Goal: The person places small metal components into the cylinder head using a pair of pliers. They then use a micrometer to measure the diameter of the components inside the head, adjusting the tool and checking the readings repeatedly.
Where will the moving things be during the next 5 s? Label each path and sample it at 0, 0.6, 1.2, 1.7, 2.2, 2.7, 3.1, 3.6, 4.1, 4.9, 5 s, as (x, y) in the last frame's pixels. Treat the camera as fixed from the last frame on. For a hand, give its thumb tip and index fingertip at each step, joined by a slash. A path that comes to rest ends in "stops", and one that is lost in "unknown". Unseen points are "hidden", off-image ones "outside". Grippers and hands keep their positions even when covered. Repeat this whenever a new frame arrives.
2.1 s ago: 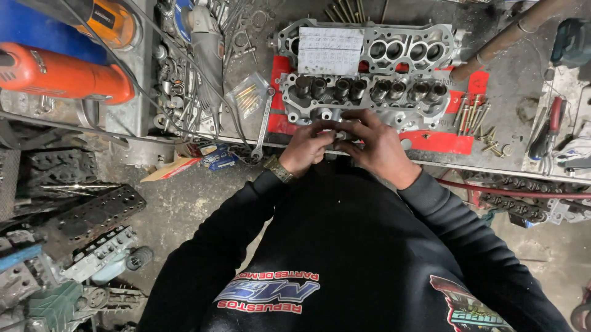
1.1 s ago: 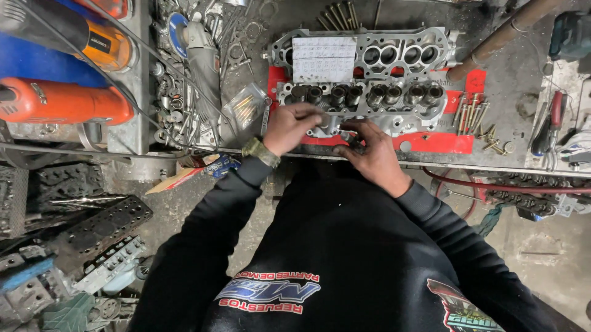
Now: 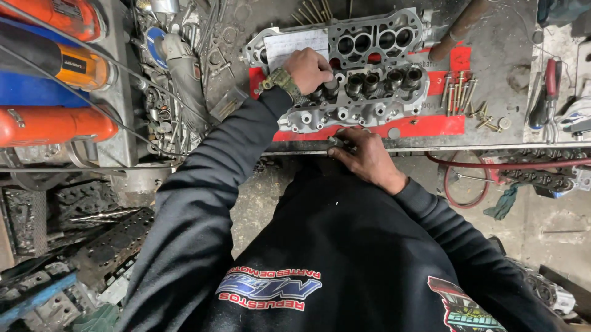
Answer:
micrometer: (344, 144) (387, 126) (397, 124) (394, 123) (374, 126) (370, 126) (375, 123) (383, 129) (415, 133) stops
round metal valve shim: hidden (346, 132) (361, 139) (375, 145) (367, 159) (362, 155) (366, 151) (376, 152) (373, 79) hidden hidden
left hand: (326, 77)/(327, 78) (342, 100)/(339, 98) (341, 129)/(340, 125) (372, 144)/(373, 133) (359, 155)/(365, 146) (357, 153)/(361, 147) (360, 152)/(362, 144) (368, 151)/(372, 146) (364, 77)/(366, 71) (374, 77)/(372, 70) (372, 80)/(369, 71)
right hand: (334, 153)/(338, 136) (376, 128)/(384, 131) (389, 122)/(391, 122) (405, 101)/(389, 106) (388, 102)/(369, 107) (385, 98)/(376, 106) (392, 97)/(373, 107) (399, 100)/(387, 109) (436, 109)/(417, 114) (438, 111)/(422, 115) (435, 112)/(422, 116)

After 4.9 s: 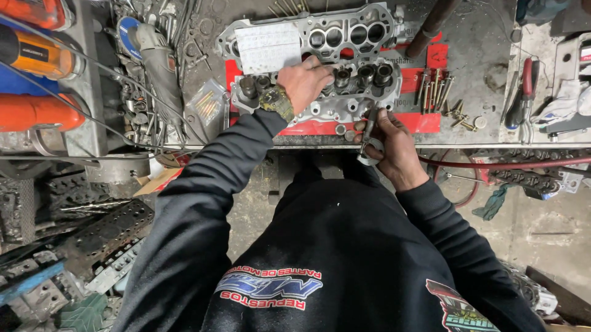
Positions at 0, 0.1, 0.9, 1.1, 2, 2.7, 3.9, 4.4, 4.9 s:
micrometer: (368, 135) (366, 135) (401, 144) (405, 140) (386, 124) (366, 118) (438, 104) (447, 105) (435, 109)
round metal valve shim: (350, 136) (350, 136) (350, 136) (355, 140) (370, 155) (355, 149) (378, 65) (375, 67) (373, 69)
left hand: (330, 73)/(329, 66) (328, 76)/(327, 67) (364, 133)/(363, 123) (369, 129)/(362, 127) (359, 140)/(360, 131) (350, 144)/(355, 137) (376, 74)/(369, 64) (402, 62)/(394, 54) (403, 77)/(392, 67)
right hand: (386, 109)/(372, 113) (383, 110)/(372, 114) (422, 125)/(411, 128) (419, 127)/(410, 130) (406, 95)/(388, 103) (382, 90)/(366, 99) (462, 77)/(438, 82) (470, 81)/(447, 86) (457, 87)/(436, 92)

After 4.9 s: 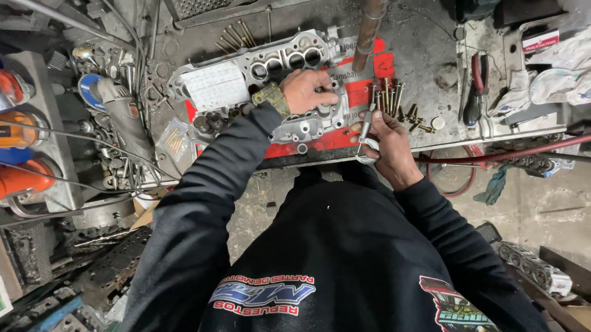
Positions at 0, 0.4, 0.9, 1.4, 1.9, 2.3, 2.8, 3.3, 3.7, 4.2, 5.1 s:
micrometer: (365, 133) (357, 135) (322, 156) (310, 175) (307, 173) (307, 176) (288, 176) (236, 174) (218, 162) (212, 164) (208, 166)
round metal valve shim: (302, 148) (302, 148) (302, 148) (302, 148) (302, 148) (288, 151) (267, 155) (248, 163) (239, 165) (235, 172) (234, 176)
left hand: (337, 101)/(327, 92) (314, 79)/(318, 78) (292, 160)/(296, 157) (296, 160)/(287, 156) (263, 155)/(269, 164) (292, 158)/(280, 150) (256, 164)/(263, 171) (227, 171)/(237, 167) (213, 182)/(212, 173) (207, 186)/(205, 180) (204, 190)/(201, 185)
right hand: (379, 110)/(364, 116) (368, 112)/(356, 116) (319, 133)/(317, 138) (304, 157)/(301, 162) (301, 157)/(299, 161) (299, 158)/(298, 162) (279, 155)/(277, 161) (231, 154)/(232, 158) (218, 138)/(212, 144) (212, 137)/(205, 143) (211, 145)/(202, 147)

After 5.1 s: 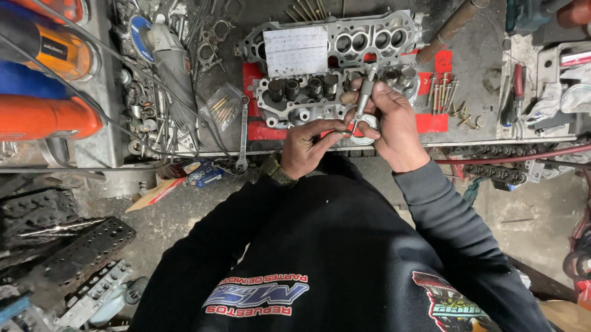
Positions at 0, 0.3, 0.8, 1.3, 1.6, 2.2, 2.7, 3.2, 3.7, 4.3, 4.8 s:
micrometer: (361, 106) (362, 108) (360, 110) (359, 111) (361, 110) (353, 125) (347, 123) (354, 128) (419, 105) (439, 120) (440, 121)
round metal valve shim: (348, 132) (348, 133) (345, 135) (345, 136) (344, 131) (346, 141) (345, 139) (379, 109) (413, 78) (447, 43) (431, 52)
left hand: (340, 134)/(344, 127) (341, 136)/(345, 129) (342, 137)/(345, 130) (343, 138)/(347, 131) (342, 136)/(344, 126) (339, 146)/(343, 138) (335, 145)/(337, 139) (352, 155)/(343, 142) (385, 96)/(386, 78) (408, 54)/(409, 51) (395, 53)/(398, 53)
right hand: (381, 81)/(361, 85) (382, 82)/(364, 88) (388, 82)/(358, 85) (386, 83)/(362, 90) (383, 85)/(360, 94) (371, 93)/(352, 105) (361, 92)/(343, 107) (350, 101)/(346, 110) (436, 83)/(417, 90) (459, 99)/(441, 102) (460, 100)/(442, 104)

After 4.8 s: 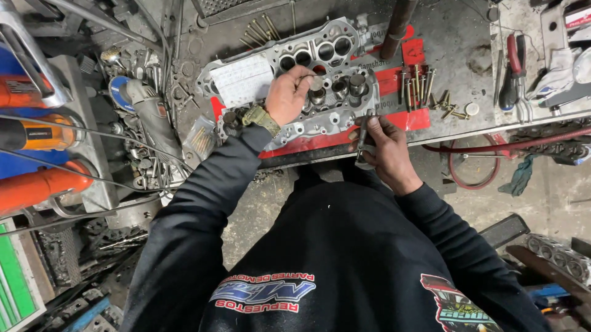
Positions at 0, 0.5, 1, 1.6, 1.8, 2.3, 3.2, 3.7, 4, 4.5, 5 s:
micrometer: (361, 141) (360, 144) (357, 145) (353, 148) (350, 148) (346, 149) (285, 145) (272, 153) (269, 154) (272, 158) (277, 156)
round metal valve shim: hidden hidden hidden hidden hidden hidden (285, 157) (277, 169) (276, 172) (285, 171) (287, 171)
left hand: (308, 80)/(314, 77) (317, 82)/(319, 81) (324, 92)/(326, 90) (321, 98)/(323, 81) (325, 92)/(325, 77) (315, 91)/(326, 80) (281, 163)/(281, 159) (259, 177)/(263, 169) (257, 179)/(260, 170) (272, 181)/(274, 173) (272, 179)/(272, 171)
right hand: (375, 116)/(361, 122) (371, 119)/(358, 125) (368, 120)/(355, 127) (361, 122)/(349, 130) (356, 123)/(345, 130) (351, 124)/(340, 130) (287, 121)/(279, 132) (277, 118)/(266, 130) (272, 124)/(268, 135) (272, 129)/(271, 136) (282, 124)/(273, 135)

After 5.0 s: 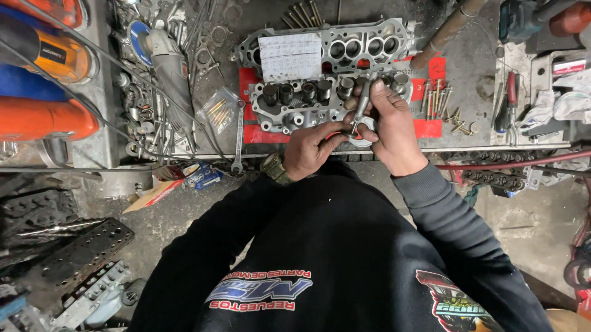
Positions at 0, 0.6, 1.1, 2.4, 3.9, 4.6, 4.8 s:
micrometer: (360, 113) (357, 117) (344, 129) (353, 136) (360, 138) (355, 120) (355, 115)
round metal valve shim: (349, 135) (347, 138) (336, 146) (309, 75) hidden (314, 82) (314, 82)
left hand: (340, 137)/(345, 128) (341, 143)/(345, 135) (334, 148)/(337, 144) (305, 74)/(310, 71) (313, 91)/(307, 84) (318, 132)/(324, 129) (324, 125)/(327, 130)
right hand: (382, 79)/(362, 91) (378, 87)/(359, 100) (358, 97)/(349, 110) (365, 106)/(353, 115) (370, 110)/(358, 120) (370, 88)/(357, 99) (371, 84)/(356, 93)

